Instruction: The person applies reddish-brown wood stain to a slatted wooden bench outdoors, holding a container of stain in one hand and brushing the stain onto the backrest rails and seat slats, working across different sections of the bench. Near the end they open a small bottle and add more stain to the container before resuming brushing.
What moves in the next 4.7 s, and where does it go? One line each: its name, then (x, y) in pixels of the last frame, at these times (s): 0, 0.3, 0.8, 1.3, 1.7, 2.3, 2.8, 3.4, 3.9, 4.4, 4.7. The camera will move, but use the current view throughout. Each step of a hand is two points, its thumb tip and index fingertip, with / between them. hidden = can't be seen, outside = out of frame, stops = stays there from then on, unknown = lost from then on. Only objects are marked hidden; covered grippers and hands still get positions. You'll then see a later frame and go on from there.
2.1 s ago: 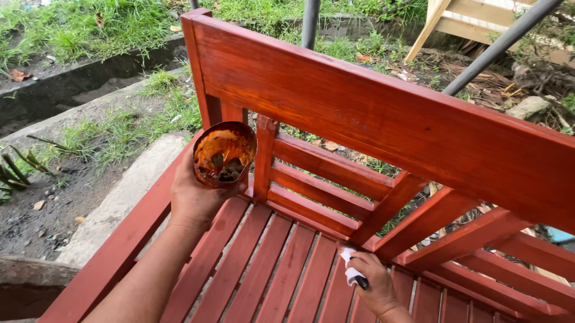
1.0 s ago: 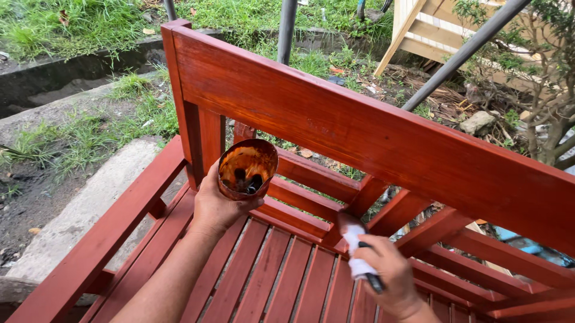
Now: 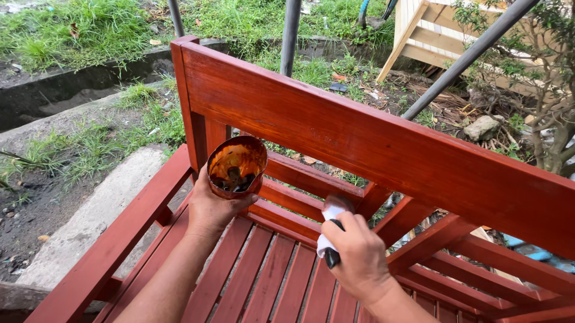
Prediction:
cut plastic bottle cup of wood stain: (236, 168) (229, 160) (216, 156) (230, 161) (232, 156) (218, 155) (210, 157) (213, 161) (214, 164) (209, 162) (218, 165)
black-handled paintbrush wrapped in white cloth: (332, 228) (356, 200) (277, 173) (335, 198) (339, 195) (324, 217) (270, 204) (276, 208) (299, 225) (312, 230) (353, 249)
left hand: (256, 197)/(222, 161) (252, 188)/(216, 154) (242, 183)/(207, 154) (251, 188)/(216, 157) (254, 185)/(219, 153) (244, 180)/(208, 151) (237, 184)/(198, 156) (239, 185)/(201, 157) (240, 189)/(202, 159) (234, 188)/(195, 158) (240, 192)/(205, 164)
right hand: (331, 243)/(328, 230) (355, 207)/(353, 197) (275, 177)/(271, 167) (332, 213)/(327, 194) (343, 199)/(339, 190) (313, 224)/(323, 220) (267, 219)/(265, 208) (270, 221)/(270, 211) (296, 234)/(297, 226) (309, 238)/(311, 231) (345, 255)/(351, 252)

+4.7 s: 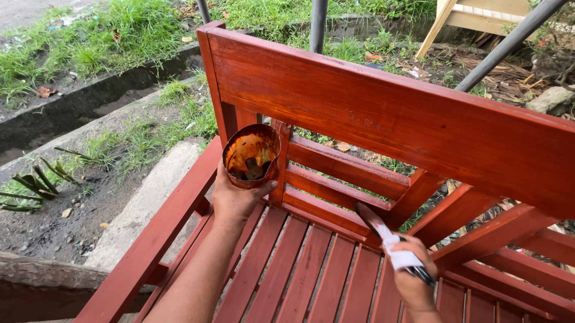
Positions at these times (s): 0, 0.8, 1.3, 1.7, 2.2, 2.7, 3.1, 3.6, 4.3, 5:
cut plastic bottle cup of wood stain: (252, 156) (251, 166) (273, 187) (308, 206) (322, 229) (321, 240) (305, 250) (316, 251) (352, 254) (366, 247)
black-handled paintbrush wrapped in white cloth: (394, 245) (311, 239) (403, 276) (395, 259) (454, 247) (510, 232) (408, 260) (457, 241) (450, 275) outside
left hand: (275, 184)/(239, 155) (273, 194)/(239, 163) (295, 214)/(263, 182) (340, 226)/(291, 202) (354, 251)/(302, 222) (352, 259)/(301, 232) (334, 267)/(286, 245) (344, 272)/(295, 245) (383, 273)/(333, 244) (397, 271)/(346, 237)
right hand: (385, 250)/(393, 248) (312, 254)/(313, 257) (397, 284)/(400, 278) (391, 254)/(397, 252) (441, 250)/(451, 248) (498, 240)/(514, 240) (409, 272)/(407, 266) (455, 256)/(460, 247) (451, 285)/(450, 280) outside

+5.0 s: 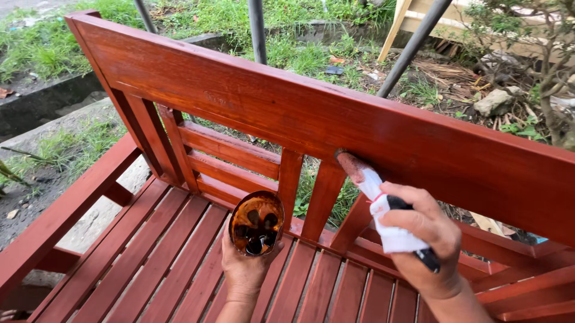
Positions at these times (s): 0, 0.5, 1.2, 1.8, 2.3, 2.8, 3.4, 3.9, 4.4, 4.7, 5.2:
cut plastic bottle cup of wood stain: (256, 223) (244, 234) (254, 228) (273, 225) (270, 215) (283, 224) (276, 223) (288, 225) (284, 237) (296, 236) (330, 255)
black-handled paintbrush wrapped in white cloth: (386, 211) (313, 259) (341, 248) (328, 250) (377, 240) (365, 252) (368, 250) (396, 245) (345, 275) (368, 249) (382, 278)
left hand: (282, 245)/(239, 215) (270, 253)/(226, 226) (279, 247)/(238, 219) (297, 245)/(261, 216) (295, 238)/(258, 207) (306, 247)/(269, 212) (298, 246)/(261, 213) (308, 250)/(276, 220) (302, 263)/(271, 228) (311, 262)/(278, 220) (342, 277)/(313, 223)
right hand: (380, 225)/(383, 216) (316, 276)/(311, 273) (333, 246)/(341, 246) (323, 254)/(328, 248) (374, 258)/(373, 245) (367, 256)/(365, 256) (371, 263)/(367, 251) (390, 264)/(393, 258) (347, 284)/(344, 276) (371, 264)/(368, 252) (388, 302)/(381, 281)

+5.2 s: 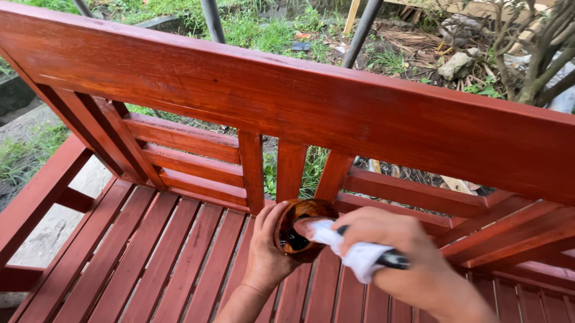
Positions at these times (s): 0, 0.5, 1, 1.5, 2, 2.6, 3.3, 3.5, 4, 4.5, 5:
cut plastic bottle cup of wood stain: (304, 230) (328, 230) (309, 225) (311, 223) (285, 224) (304, 219) (285, 224) (294, 221) (293, 221) (285, 225) (281, 227)
black-handled paintbrush wrapped in white cloth: (349, 244) (361, 256) (396, 224) (520, 280) (359, 236) (503, 278) (346, 253) (400, 253) (457, 275) (360, 248) (413, 261)
left hand: (317, 249)/(284, 201) (339, 265)/(320, 220) (322, 255)/(292, 209) (322, 253)/(294, 205) (297, 253)/(269, 211) (317, 248)/(291, 209) (299, 251)/(269, 212) (309, 251)/(283, 211) (309, 248)/(284, 209) (300, 253)/(270, 217) (296, 253)/(267, 217)
right hand: (357, 266)/(347, 247) (358, 281)/(357, 263) (390, 232)/(403, 229) (498, 273)/(513, 286) (346, 244)/(353, 243) (484, 272)/(504, 277) (340, 260)/(343, 256) (393, 259)/(400, 256) (444, 275)/(457, 272) (353, 254)/(359, 249) (402, 267)/(408, 262)

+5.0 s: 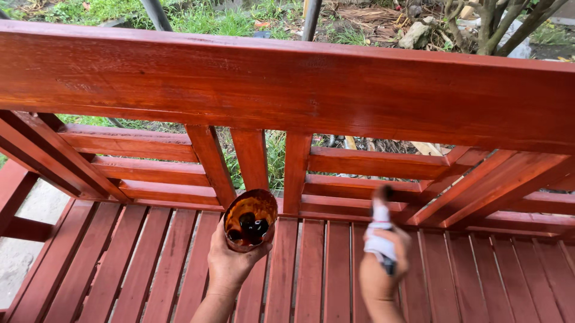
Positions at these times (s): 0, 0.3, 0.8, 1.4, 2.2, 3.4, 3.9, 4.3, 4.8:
cut plastic bottle cup of wood stain: (251, 220) (251, 218) (254, 214) (266, 211) (253, 213) (267, 218) (259, 221) (249, 223) (255, 220)
black-handled paintbrush wrapped in white cloth: (382, 231) (318, 239) (329, 231) (405, 240) (422, 248) (387, 240) (385, 243) (310, 238) (313, 246)
left hand: (269, 243)/(235, 213) (269, 241)/(235, 212) (274, 238)/(239, 208) (284, 235)/(255, 203) (274, 237)/(239, 210) (285, 243)/(256, 210) (281, 245)/(254, 213) (268, 247)/(235, 217) (273, 244)/(245, 214)
right hand: (373, 238)/(377, 232) (314, 246)/(316, 241) (323, 241)/(325, 236) (395, 243)/(401, 237) (413, 249)/(424, 248) (384, 242)/(388, 239) (371, 246)/(385, 239) (306, 245)/(306, 239) (312, 257)/(310, 254)

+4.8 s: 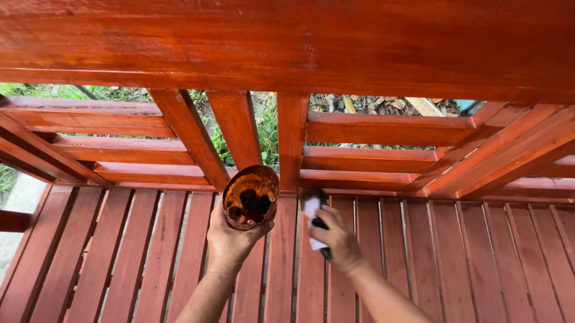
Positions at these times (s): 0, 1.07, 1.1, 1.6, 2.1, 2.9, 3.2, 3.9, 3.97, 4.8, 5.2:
cut plastic bottle cup of wood stain: (251, 197) (211, 204) (212, 205) (290, 205) (346, 198) (353, 191) (346, 200) (343, 195) (343, 192) (312, 187) (265, 190)
black-handled paintbrush wrapped in white cloth: (315, 222) (259, 223) (264, 221) (393, 227) (452, 204) (488, 193) (434, 217) (454, 210) (468, 205) (447, 160) (337, 156)
left hand: (272, 223)/(240, 192) (236, 226)/(202, 201) (237, 226)/(203, 201) (317, 229)/(278, 198) (374, 221)/(322, 190) (382, 216)/(328, 184) (375, 225)/(322, 194) (372, 215)/(318, 188) (372, 213)/(319, 186) (342, 211)/(289, 180) (295, 213)/(247, 185)
right hand: (315, 233)/(312, 231) (261, 239)/(258, 232) (263, 236)/(261, 229) (398, 239)/(392, 234) (457, 217)/(454, 209) (486, 217)/(494, 212) (442, 235)/(439, 232) (461, 222)/(457, 215) (475, 219)/(472, 210) (439, 181)/(446, 170) (335, 179)/(336, 174)

